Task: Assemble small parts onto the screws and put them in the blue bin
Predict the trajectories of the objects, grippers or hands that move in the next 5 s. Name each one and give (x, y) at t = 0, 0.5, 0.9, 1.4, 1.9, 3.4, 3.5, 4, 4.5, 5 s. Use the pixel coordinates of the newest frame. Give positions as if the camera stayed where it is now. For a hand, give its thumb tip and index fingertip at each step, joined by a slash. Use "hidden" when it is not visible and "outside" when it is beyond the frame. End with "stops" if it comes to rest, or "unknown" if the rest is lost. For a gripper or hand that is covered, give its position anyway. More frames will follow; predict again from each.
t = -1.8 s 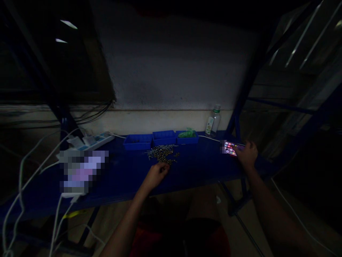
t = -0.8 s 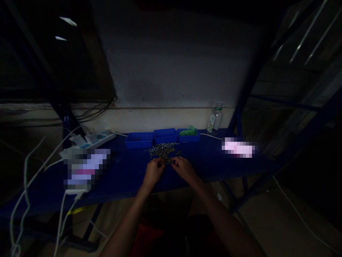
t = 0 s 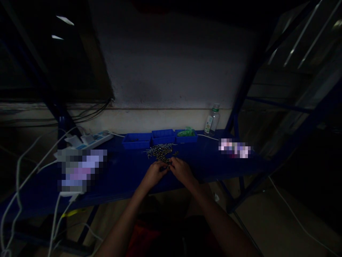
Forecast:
right hand: (171, 166)/(169, 163) (170, 166)/(169, 166) (171, 165)/(169, 167) (170, 166)/(169, 167) (169, 166)/(169, 168) (170, 165)/(169, 166) (170, 165)/(170, 167) (171, 165)/(170, 166) (172, 165)/(170, 165) (223, 157)/(232, 152)

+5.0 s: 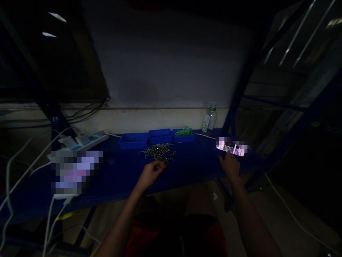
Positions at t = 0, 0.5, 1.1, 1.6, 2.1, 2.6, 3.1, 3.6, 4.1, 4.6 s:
right hand: (221, 156)/(229, 151) (221, 154)/(228, 151) (175, 165)/(172, 162) (228, 144)/(232, 139) (230, 143)/(232, 141) (226, 150)/(230, 140) (227, 149)/(231, 140) (223, 149)/(224, 138) (224, 152)/(222, 138) (225, 153)/(222, 139)

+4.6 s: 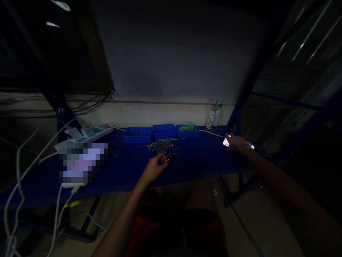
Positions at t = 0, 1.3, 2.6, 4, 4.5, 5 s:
right hand: (229, 150)/(227, 137) (170, 160)/(167, 159) unknown

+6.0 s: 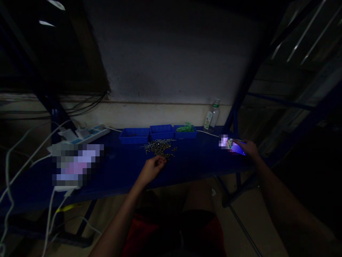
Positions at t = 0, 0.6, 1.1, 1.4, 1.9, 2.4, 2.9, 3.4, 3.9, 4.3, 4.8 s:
right hand: (235, 141)/(239, 144) (236, 140)/(241, 143) (239, 136)/(244, 136) (178, 155)/(177, 153) (165, 158)/(164, 159) stops

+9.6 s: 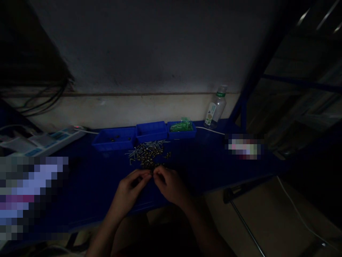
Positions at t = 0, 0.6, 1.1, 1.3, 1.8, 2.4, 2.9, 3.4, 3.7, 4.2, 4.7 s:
screw with small metal parts: (152, 173) (151, 173) (112, 140) hidden hidden hidden hidden hidden hidden hidden hidden
thin silver screw: hidden hidden hidden hidden (166, 165) (157, 178) (156, 177) (157, 179) (157, 177) (157, 180) (157, 175)
left hand: (150, 178)/(152, 174) (147, 177)/(149, 174) (131, 152)/(128, 145) (149, 175)/(151, 172) (154, 182)/(157, 180) (154, 180)/(155, 176) (152, 181)/(153, 178) (154, 186)/(155, 178) (152, 183)/(155, 179) (155, 184)/(158, 183) (149, 181)/(150, 178)
right hand: (156, 176)/(152, 178) (158, 172)/(155, 172) (168, 164)/(164, 159) (165, 166)/(163, 163) (167, 166)/(165, 165) (159, 179)/(159, 178) (158, 178)/(156, 179) (158, 180)/(156, 181) (159, 179)/(157, 179) (160, 178)/(157, 180) (160, 176)/(157, 176)

